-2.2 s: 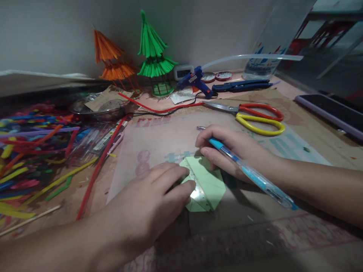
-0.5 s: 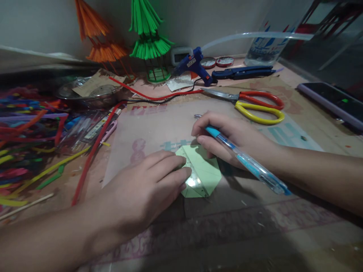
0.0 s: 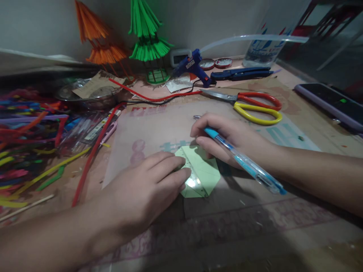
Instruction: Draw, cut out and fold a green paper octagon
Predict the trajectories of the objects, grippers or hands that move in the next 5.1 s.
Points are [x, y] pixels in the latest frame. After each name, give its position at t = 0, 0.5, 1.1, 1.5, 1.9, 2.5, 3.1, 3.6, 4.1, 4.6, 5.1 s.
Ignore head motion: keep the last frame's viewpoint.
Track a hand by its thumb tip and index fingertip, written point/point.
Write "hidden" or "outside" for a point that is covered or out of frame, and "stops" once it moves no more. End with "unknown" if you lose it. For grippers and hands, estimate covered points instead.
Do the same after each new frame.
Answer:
blue and clear pen: [242, 161] [241, 161] [241, 161] [242, 160] [242, 160] [242, 160] [243, 160] [243, 160] [242, 160] [272, 147] [227, 127]
left hand: [179, 182]/[190, 176] [179, 182]/[190, 176] [180, 180]/[190, 175] [178, 181]/[189, 176] [179, 181]/[188, 178] [180, 182]/[188, 179] [178, 182]/[189, 176] [177, 183]/[190, 174] [176, 184]/[190, 175] [178, 184]/[190, 177] [175, 181]/[185, 182]
right hand: [197, 143]/[194, 139] [197, 143]/[193, 139] [198, 143]/[193, 140] [197, 143]/[193, 140] [199, 143]/[194, 140] [198, 143]/[194, 140] [197, 143]/[194, 141] [195, 143]/[194, 140] [196, 142]/[193, 140] [197, 131]/[185, 138] [172, 140]/[187, 137]

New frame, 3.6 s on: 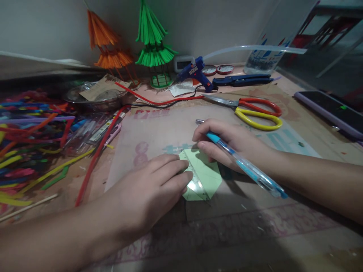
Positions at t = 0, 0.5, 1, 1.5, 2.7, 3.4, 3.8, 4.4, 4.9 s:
blue and clear pen: [244, 165] [243, 165] [272, 152] [229, 132] [224, 133] [222, 133] [223, 134] [244, 121] [216, 174]
clear triangular ruler: [193, 182] [193, 182] [193, 182] [194, 185] [195, 184] [195, 184] [190, 187] [186, 188] [184, 185]
left hand: [179, 185]/[192, 177] [178, 186]/[192, 178] [180, 186]/[192, 180] [177, 184]/[186, 185] [173, 188]/[188, 181] [171, 186]/[190, 181] [176, 184]/[183, 185] [195, 203]/[190, 177] [185, 197]/[191, 172]
right hand: [198, 146]/[196, 144] [199, 146]/[196, 144] [200, 135]/[187, 141] [175, 143]/[190, 141] [182, 142]/[195, 147] [181, 143]/[195, 146] [182, 143]/[194, 146] [185, 128]/[192, 132] [195, 167]/[189, 152]

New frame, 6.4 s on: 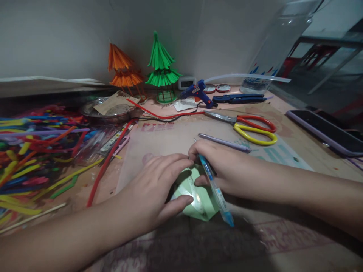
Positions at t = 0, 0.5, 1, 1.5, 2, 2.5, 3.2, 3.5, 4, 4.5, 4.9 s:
blue and clear pen: [213, 184] [216, 186] [211, 173] [219, 178] [212, 171] [243, 143] [239, 144] stops
light green paper octagon: [195, 193] [199, 197] [198, 175] [197, 178] stops
clear triangular ruler: [189, 190] [189, 188] [190, 178] [192, 183] stops
left hand: [191, 197]/[193, 165] [190, 194]/[192, 164] [189, 192]/[188, 173] [189, 193]/[190, 176] [188, 192]/[192, 184] [187, 190]/[189, 182] [186, 191]/[195, 183] stops
right hand: [195, 181]/[193, 165] [203, 169]/[196, 164] [207, 157]/[200, 153] [209, 160]/[201, 159] [198, 157]/[200, 153] [197, 140]/[190, 156] [197, 142]/[200, 146] [197, 143]/[200, 146] stops

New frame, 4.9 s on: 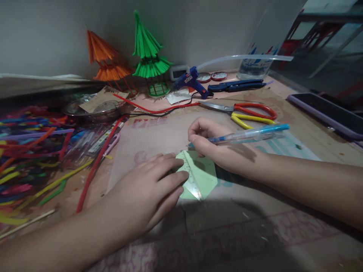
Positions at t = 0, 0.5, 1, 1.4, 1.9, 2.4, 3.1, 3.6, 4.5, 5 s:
blue and clear pen: [238, 137] [237, 137] [238, 137] [238, 138] [237, 141] [226, 137] [225, 140] [224, 139] [225, 136] [233, 134]
clear triangular ruler: [189, 181] [190, 180] [189, 181] [190, 181] [190, 181] [190, 182] [190, 182] [190, 182] [189, 182] [172, 165]
left hand: [179, 187]/[189, 179] [179, 187]/[189, 178] [178, 187]/[189, 177] [178, 188]/[190, 177] [178, 187]/[190, 177] [177, 187]/[189, 177] [178, 187]/[190, 177] [178, 187]/[190, 177] [181, 188]/[186, 179] [193, 206]/[195, 186]
right hand: [190, 137]/[192, 142] [189, 139]/[191, 143] [188, 138]/[192, 144] [189, 139]/[193, 144] [186, 144]/[197, 143] [185, 145]/[196, 145] [186, 147]/[197, 147] [185, 146]/[196, 146] [184, 142]/[195, 145] [184, 137]/[190, 140]

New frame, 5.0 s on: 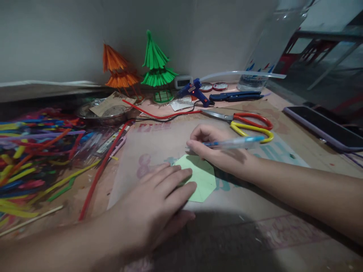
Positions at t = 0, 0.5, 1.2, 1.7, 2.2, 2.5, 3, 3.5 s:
blue and clear pen: [231, 142] [197, 161] [220, 166] [218, 164] [225, 157] [222, 162] stops
clear triangular ruler: [175, 168] hidden hidden [176, 199] [178, 189] [179, 191] [183, 190] [182, 177]
left hand: [193, 206]/[195, 188] [188, 200]/[195, 189] [186, 194]/[192, 182] [177, 186]/[184, 168] [178, 208]/[179, 174] [164, 195]/[171, 184] [167, 191]/[173, 181] [157, 181]/[172, 171]
right hand: [187, 143]/[192, 146] [194, 146]/[182, 147] [201, 152]/[198, 154] [199, 150]/[195, 150] [200, 145]/[196, 151] [198, 150]/[195, 154] stops

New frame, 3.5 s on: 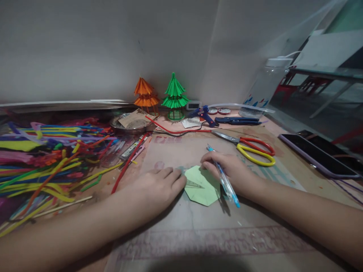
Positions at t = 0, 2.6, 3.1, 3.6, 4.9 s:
blue and clear pen: [223, 177] [200, 183] [200, 183] [200, 183] [206, 173]
light green paper octagon: [202, 185] [189, 188] [189, 188] [189, 188] [188, 184]
left hand: [170, 184]/[182, 178] [195, 191]/[196, 182] [189, 189]/[193, 180] [187, 191]/[190, 182] [180, 191]/[187, 190]

